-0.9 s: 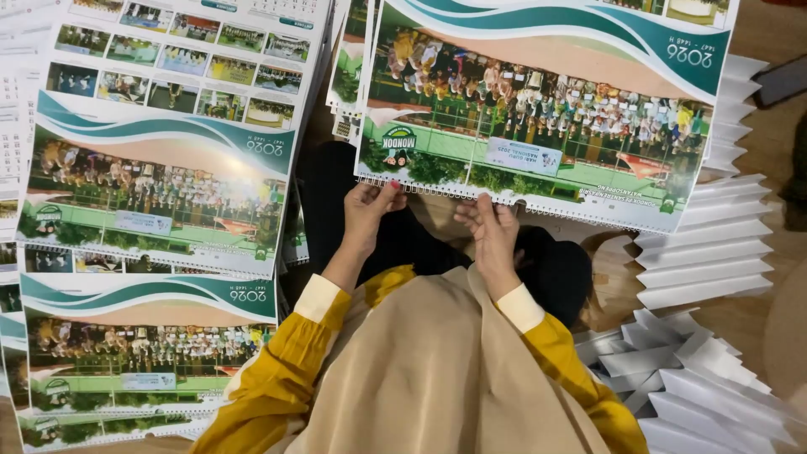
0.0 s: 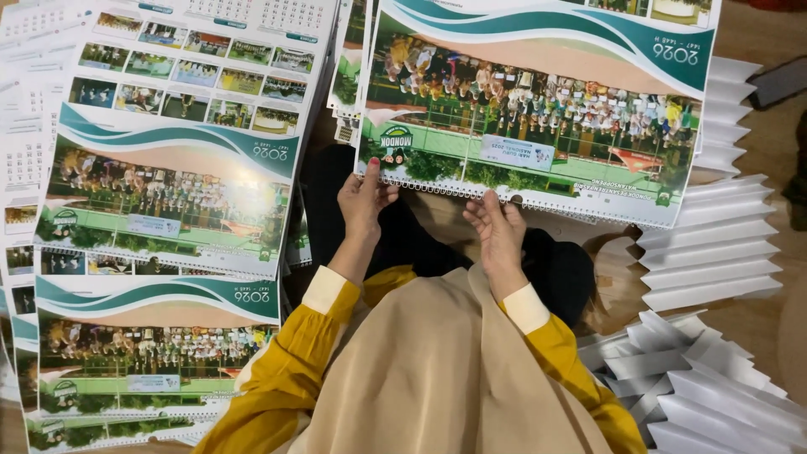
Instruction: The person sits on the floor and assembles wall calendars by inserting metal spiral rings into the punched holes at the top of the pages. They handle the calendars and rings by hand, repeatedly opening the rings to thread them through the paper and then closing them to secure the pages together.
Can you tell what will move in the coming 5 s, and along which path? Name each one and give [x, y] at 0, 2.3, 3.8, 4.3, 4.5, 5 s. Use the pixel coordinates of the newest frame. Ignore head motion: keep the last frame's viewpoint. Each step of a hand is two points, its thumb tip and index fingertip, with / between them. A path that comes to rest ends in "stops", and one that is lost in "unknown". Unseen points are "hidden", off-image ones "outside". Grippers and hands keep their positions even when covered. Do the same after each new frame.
2026 wall calendar with spiral binding: [532, 98] [235, 110] stops
set of hole-punched 2026 calendar pages: hidden [512, 62] [500, 35] [512, 34] [505, 32] [497, 33]
left hand: [373, 164]/[377, 176] [182, 122]/[103, 113] [515, 125]/[536, 116] [525, 131]/[532, 120] [526, 108]/[541, 101] [531, 106]/[571, 93]
right hand: [491, 193]/[497, 209] [667, 227]/[664, 221] [657, 158]/[666, 153] [676, 114]/[703, 124] [703, 102]/[710, 104] [679, 159]/[673, 151]

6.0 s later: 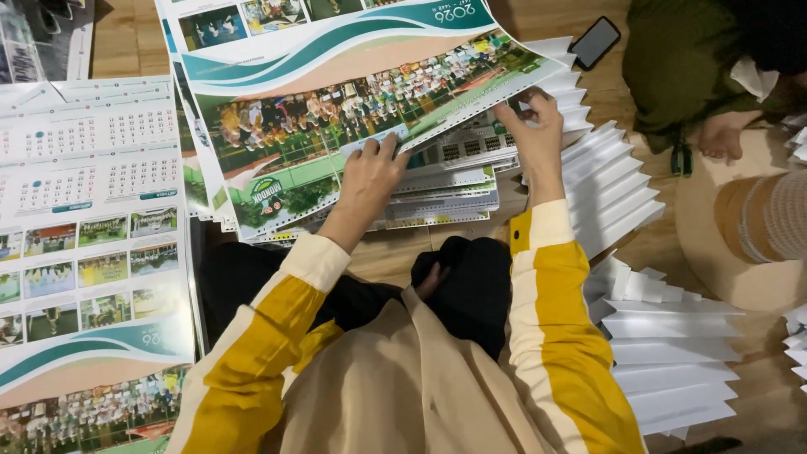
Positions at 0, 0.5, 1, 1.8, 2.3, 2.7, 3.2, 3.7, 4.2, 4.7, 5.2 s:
set of hole-punched 2026 calendar pages: [353, 91] [330, 94] [341, 98] [363, 117] [357, 117] [361, 104] [375, 145] [380, 105] [334, 47] [319, 57] [382, 139]
left hand: [397, 159]/[402, 153] [369, 143]/[407, 117] [386, 160]/[409, 152] [392, 199]/[438, 196] [402, 225]/[414, 210] [202, 216]/[185, 200] [227, 198]/[234, 210] [186, 109]/[187, 103] [177, 63]/[144, 52] [184, 104]/[150, 87] [234, 180]/[216, 172]
right hand: [499, 106]/[513, 95] [520, 146]/[521, 140] [525, 142]/[525, 136] [500, 197]/[501, 203] [550, 215]/[526, 202] [492, 157]/[502, 159] [526, 172]/[516, 176] [569, 61]/[557, 47] [522, 71]/[527, 63] [487, 105]/[517, 94] [508, 147]/[538, 111]

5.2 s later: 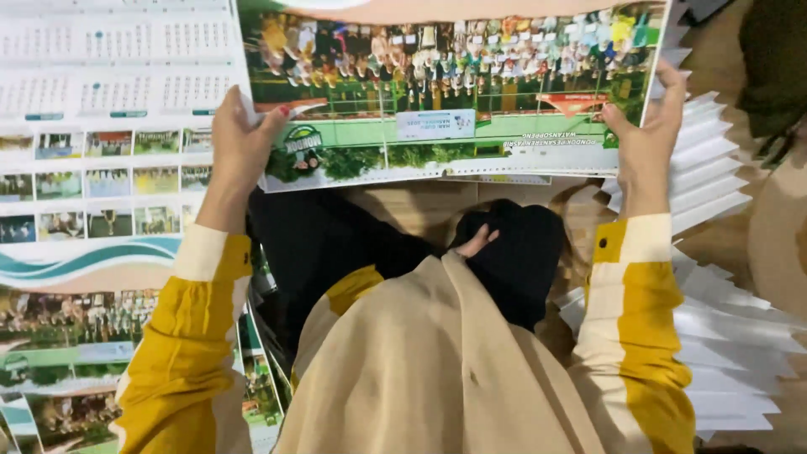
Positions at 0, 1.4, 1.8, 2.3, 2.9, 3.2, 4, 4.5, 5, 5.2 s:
set of hole-punched 2026 calendar pages: [448, 82] [436, 126] [430, 125] [423, 119] [428, 120] [425, 118] [430, 107] stops
left hand: [287, 108]/[269, 97] [290, 187]/[251, 125] [285, 180]/[248, 118] [279, 180]/[247, 118] [284, 183]/[246, 123] [284, 185]/[245, 118] [283, 182]/[247, 127] [289, 179]/[248, 126] [450, 240]/[434, 192] [460, 230]/[428, 176]
right hand: [598, 109]/[649, 67] [602, 163]/[614, 158] [603, 165]/[610, 162] [588, 175]/[605, 163] [592, 172]/[609, 161] [579, 175]/[609, 157] [580, 174]/[603, 158] [578, 176]/[611, 155] [599, 169]/[617, 152] [599, 165]/[611, 149]

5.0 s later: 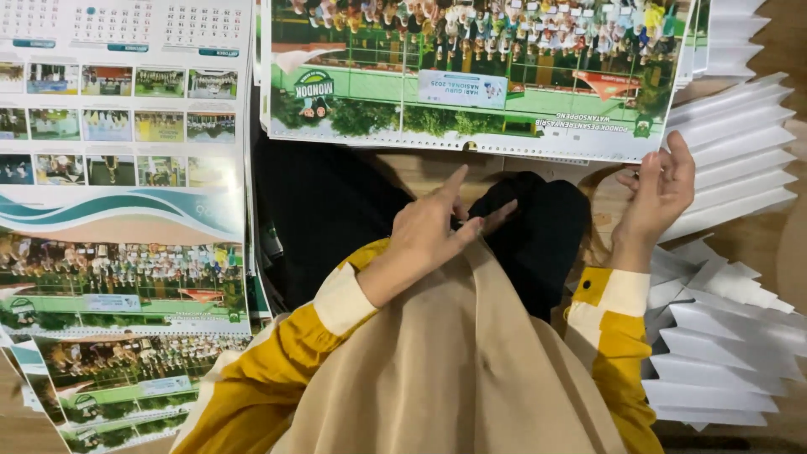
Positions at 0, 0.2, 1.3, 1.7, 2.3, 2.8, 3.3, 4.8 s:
set of hole-punched 2026 calendar pages: [473, 73] [471, 73] [469, 67] [483, 62] [482, 58] [488, 57] [476, 57] [457, 52]
left hand: [478, 222]/[464, 167] [490, 212]/[460, 148] [517, 207]/[469, 145] [463, 197]/[447, 152] [302, 155]/[280, 137] [277, 133]/[285, 139] [277, 133]/[257, 103] [481, 161]/[491, 103]
right hand: [653, 154]/[676, 136] [652, 150]/[668, 132] [640, 144]/[659, 124] [645, 139]/[671, 122] [650, 141]/[668, 124] [647, 142]/[661, 128] [647, 144]/[672, 124] [611, 158]/[667, 130]

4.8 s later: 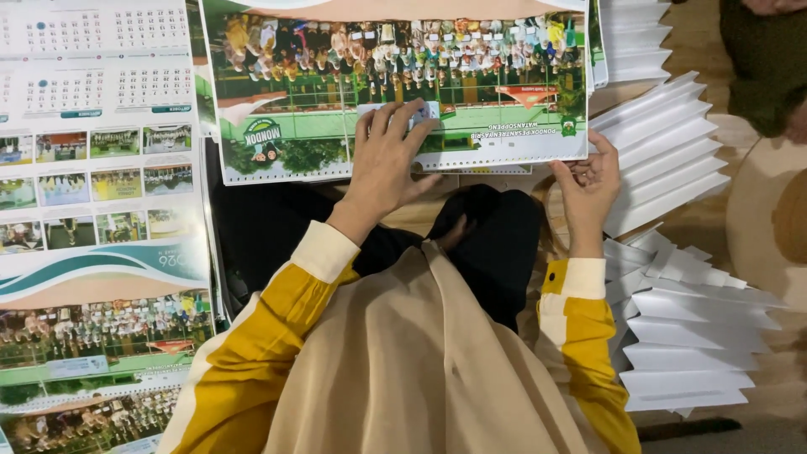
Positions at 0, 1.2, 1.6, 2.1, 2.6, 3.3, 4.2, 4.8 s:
set of hole-punched 2026 calendar pages: [397, 82] [380, 36] [380, 39] outside outside [382, 54] [374, 68] [390, 70]
left hand: [434, 176]/[434, 123] [200, 167]/[184, 147] [219, 91]/[191, 93] outside outside [233, 98]/[208, 81] [454, 180]/[470, 117] [470, 170]/[466, 167]
right hand: [552, 160]/[595, 130] [556, 173]/[559, 168] [551, 72]/[550, 70] outside [588, 6]/outside [540, 95]/[577, 55] [531, 169]/[536, 158] [579, 160]/[560, 159]

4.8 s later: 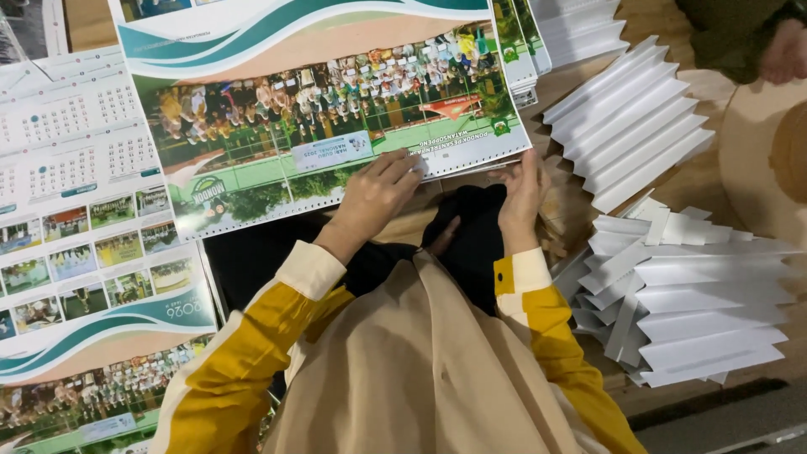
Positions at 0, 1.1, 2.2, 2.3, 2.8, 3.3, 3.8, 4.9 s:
set of hole-punched 2026 calendar pages: [328, 101] [328, 104] [332, 100] [332, 103] [330, 107] [323, 77] [303, 6] [303, 6]
accordion-folded white paper sheet: [710, 315] [710, 315] [710, 315] [710, 315] [710, 315] [710, 315] hidden [701, 295]
left hand: [421, 180]/[418, 178] [422, 176]/[417, 175] [220, 205]/[159, 189] [221, 205]/[160, 189] [221, 203]/[160, 192] [222, 208]/[148, 198] [399, 249]/[410, 221] [372, 257]/[356, 253]
right hand: [529, 150]/[513, 152] [516, 156]/[520, 152] [513, 149]/[527, 128] [511, 150]/[527, 126] [510, 150]/[526, 125] [525, 154]/[574, 118] [674, 194]/[722, 189] [665, 310]/[653, 312]

